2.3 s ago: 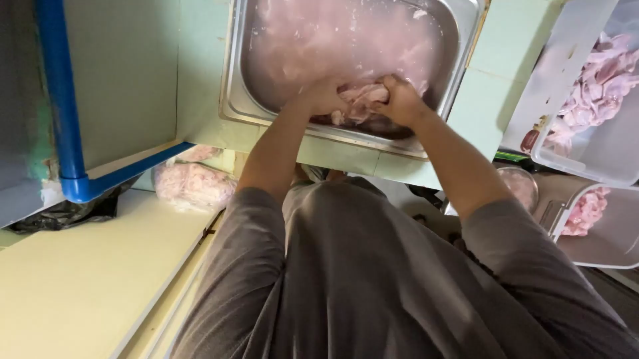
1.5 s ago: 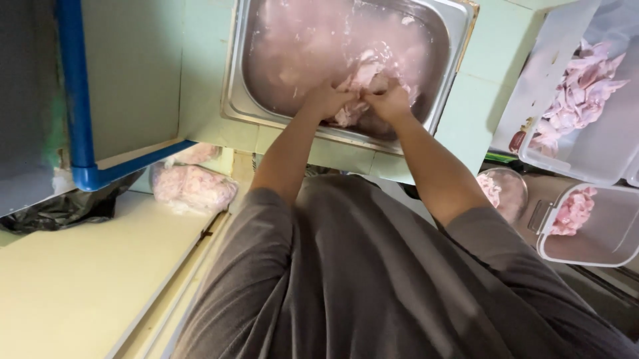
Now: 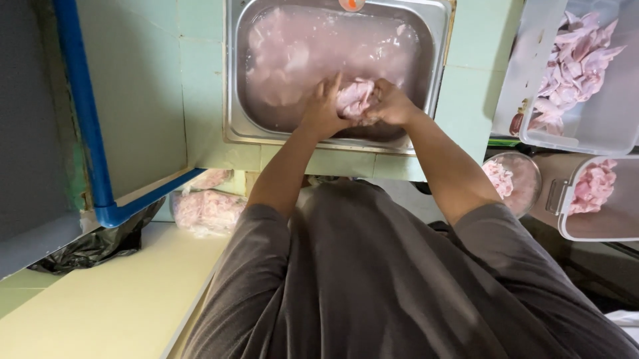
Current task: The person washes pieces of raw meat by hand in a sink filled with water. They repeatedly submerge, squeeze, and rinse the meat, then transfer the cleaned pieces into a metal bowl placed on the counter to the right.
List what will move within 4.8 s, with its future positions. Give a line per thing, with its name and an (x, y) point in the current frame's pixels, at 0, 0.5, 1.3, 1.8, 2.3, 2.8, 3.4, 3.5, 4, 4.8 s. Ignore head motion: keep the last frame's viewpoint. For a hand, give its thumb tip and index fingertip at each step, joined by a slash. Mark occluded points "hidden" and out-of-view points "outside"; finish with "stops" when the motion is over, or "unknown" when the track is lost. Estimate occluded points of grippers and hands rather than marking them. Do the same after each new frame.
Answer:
bunch of raw meat pieces: (355, 99) (350, 104) (337, 103) (332, 107) (328, 107) (314, 104) (318, 104) (321, 101) (311, 102) (295, 97)
left hand: (357, 127)/(340, 71) (349, 130)/(341, 91) (339, 128)/(329, 99) (330, 131)/(329, 95) (326, 134)/(328, 100) (309, 109)/(304, 93) (314, 86)/(313, 85) (327, 95)/(322, 75) (324, 86)/(314, 76) (344, 91)/(336, 77)
right hand: (354, 119)/(360, 91) (351, 129)/(357, 99) (341, 128)/(352, 105) (335, 127)/(347, 106) (328, 130)/(341, 108) (321, 122)/(330, 90) (312, 106)/(327, 98) (315, 106)/(329, 96) (316, 103)/(320, 95) (379, 126)/(385, 108)

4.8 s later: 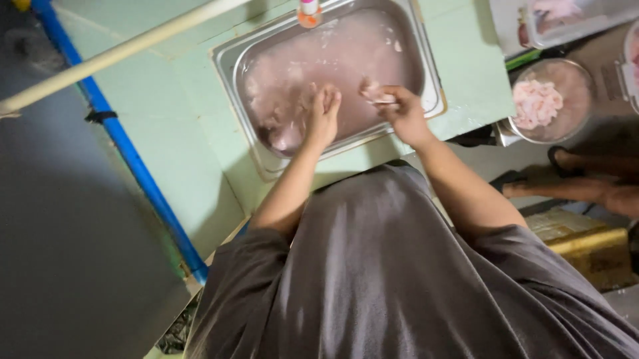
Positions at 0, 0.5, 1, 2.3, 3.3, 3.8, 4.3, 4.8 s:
bunch of raw meat pieces: (288, 130) (288, 130) (288, 130) hidden (344, 86) (341, 90) (349, 89) (349, 89)
raw meat strip: (377, 95) (367, 89) (419, 83) hidden hidden hidden hidden hidden
left hand: (338, 93)/(327, 86) (348, 71)/(360, 72) (413, 59)/(401, 59) (333, 111)/(313, 108) (339, 86)/(324, 90) (333, 93)/(333, 99) (340, 91)/(334, 92) (337, 92)/(337, 89)
right hand: (382, 107)/(380, 90) (371, 111)/(373, 93) (428, 102)/(431, 105) (325, 83)/(343, 81) (342, 61)/(345, 61) (337, 69)/(341, 72) (341, 60)/(340, 70) (344, 61)/(346, 67)

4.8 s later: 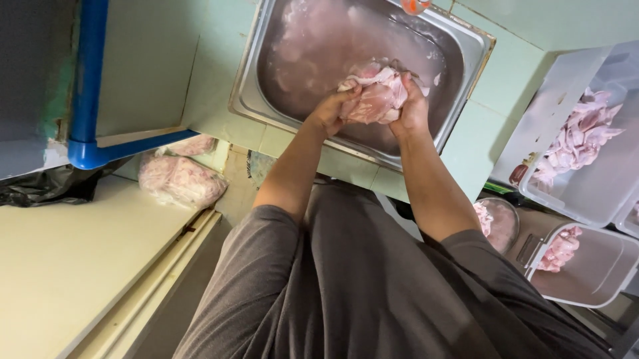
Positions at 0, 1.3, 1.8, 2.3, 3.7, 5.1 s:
bunch of raw meat pieces: (375, 96) (374, 88) (384, 97) (376, 106) (368, 112) (363, 112)
left hand: (365, 88)/(362, 86) (354, 78)/(365, 87) (375, 99)/(368, 89) (371, 133)/(366, 95) (368, 123)/(356, 91) (365, 103)/(358, 85)
right hand: (404, 69)/(399, 76) (399, 71)/(404, 70) (394, 79)/(402, 71) (368, 118)/(381, 91) (373, 114)/(381, 104) (370, 128)/(372, 101)

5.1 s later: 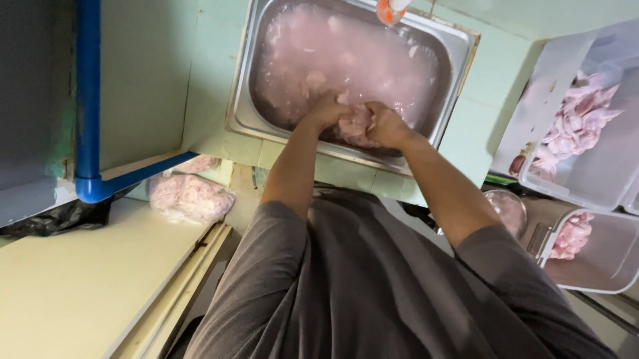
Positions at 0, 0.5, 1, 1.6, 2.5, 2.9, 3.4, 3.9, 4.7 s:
bunch of raw meat pieces: (355, 122) (358, 123) (361, 126) (369, 124) (372, 122) (374, 126) (380, 128) (384, 122) (387, 130)
left hand: (357, 113)/(350, 95) (362, 109)/(353, 105) (360, 108)/(350, 108) (373, 133)/(362, 113) (377, 135)/(366, 119) (377, 137)/(369, 114) (372, 141)/(366, 112) (381, 99)/(371, 94) (364, 123)/(361, 116)
right hand: (365, 135)/(365, 109) (357, 145)/(371, 120) (366, 143)/(376, 118) (363, 145)/(379, 116) (367, 141)/(380, 115) (371, 143)/(376, 125) (386, 128)/(386, 122) (395, 122)/(393, 111) (497, 110)/(496, 136)

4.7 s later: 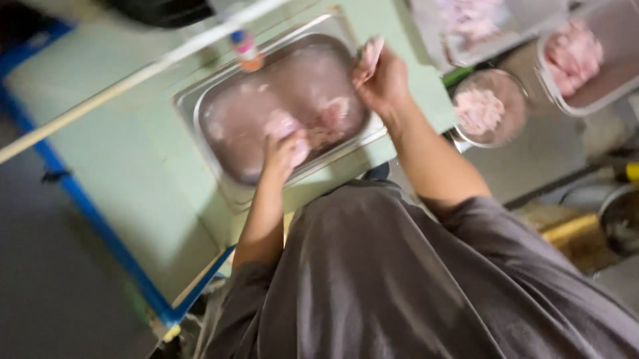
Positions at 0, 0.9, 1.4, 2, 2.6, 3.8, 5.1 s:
bunch of raw meat pieces: (329, 120) (329, 120) (329, 120) (328, 121) (307, 129) (302, 115) (302, 111)
small raw meat scrap: (370, 57) (496, 122) hidden hidden hidden hidden hidden
pink raw meat piece: (287, 137) (421, 87) hidden hidden hidden hidden hidden
left hand: (304, 132)/(298, 129) (439, 76)/(427, 80) (483, 91)/(491, 75) (343, 125)/(315, 111) (305, 121)/(276, 112) (291, 110)/(279, 102) (298, 111)/(290, 102)
right hand: (366, 47)/(382, 62) (495, 118)/(489, 124) (497, 118)/(493, 124) (434, 116)/(430, 119) (327, 149)/(337, 109) (316, 133)/(315, 95) (311, 99)/(320, 102)

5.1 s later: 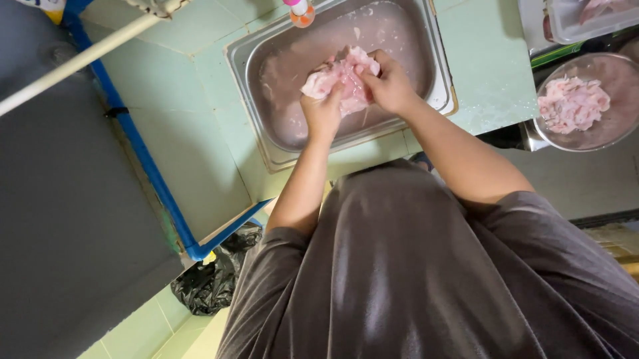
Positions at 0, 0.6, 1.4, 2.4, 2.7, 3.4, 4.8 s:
bunch of raw meat pieces: (342, 82) (345, 86) (351, 82) (347, 80) (349, 86) (333, 85) (314, 109)
pale raw meat piece: hidden hidden hidden hidden hidden (407, 47) (373, 82)
left hand: (340, 81)/(332, 69) (347, 87)/(340, 64) (353, 75)/(344, 59) (348, 75)/(334, 59) (346, 85)/(338, 83) (315, 91)/(300, 76) (380, 81)/(368, 66)
right hand: (356, 68)/(366, 73) (351, 71)/(351, 77) (358, 55)/(354, 68) (359, 56)/(361, 57) (362, 60)/(366, 60) (383, 67)/(389, 62) (399, 61)/(389, 70)

